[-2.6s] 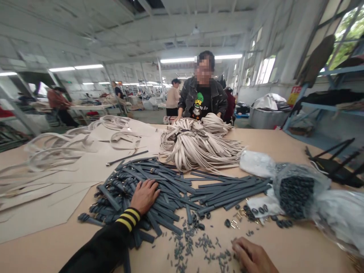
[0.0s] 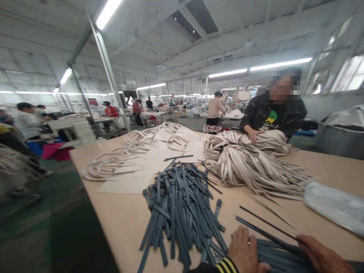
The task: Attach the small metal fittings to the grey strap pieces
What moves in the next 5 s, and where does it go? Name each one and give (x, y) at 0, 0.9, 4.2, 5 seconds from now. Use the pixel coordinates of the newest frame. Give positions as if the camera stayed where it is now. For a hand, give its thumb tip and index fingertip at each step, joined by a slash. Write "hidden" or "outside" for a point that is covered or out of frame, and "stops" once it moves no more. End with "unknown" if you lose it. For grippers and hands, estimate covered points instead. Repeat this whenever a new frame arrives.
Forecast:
bunch of plain grey straps: (282, 254) outside stops
left hand: (270, 272)/(255, 237) (268, 249)/(268, 263) (238, 242)/(237, 246) (237, 241)/(237, 244)
right hand: (303, 248)/(293, 238) outside outside outside

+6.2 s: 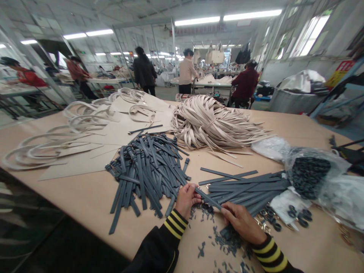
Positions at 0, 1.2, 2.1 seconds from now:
grey strap piece: (213, 202) (249, 203) (260, 226)
left hand: (197, 184)/(197, 187) (232, 207)/(228, 213) (229, 206)/(226, 209)
right hand: (223, 209)/(224, 218) (261, 195)/(263, 192) (232, 218)/(231, 222)

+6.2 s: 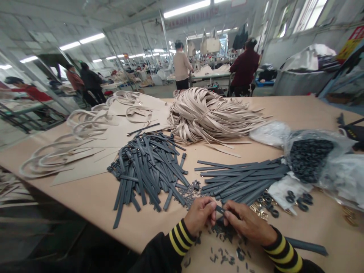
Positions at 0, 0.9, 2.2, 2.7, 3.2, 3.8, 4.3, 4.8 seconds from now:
grey strap piece: (262, 231) (236, 206) (234, 207) (231, 207) (228, 206) (223, 206) (221, 202) (220, 207)
small gold metal buckle: hidden hidden (221, 203) (221, 199) (219, 198) (226, 208) (223, 207) (220, 210)
left hand: (216, 202)/(215, 213) (195, 175)/(195, 180) (226, 202)/(222, 209) (224, 198)/(220, 206) (218, 193)/(214, 199) (225, 202)/(227, 216) (225, 205)/(221, 207) (218, 197)/(216, 201)
right hand: (226, 213)/(227, 221) (229, 204)/(229, 205) (226, 208)/(229, 213) (228, 199)/(228, 205) (228, 203)/(226, 207) (228, 207)/(228, 207) (224, 206)/(224, 210) (225, 205)/(225, 210)

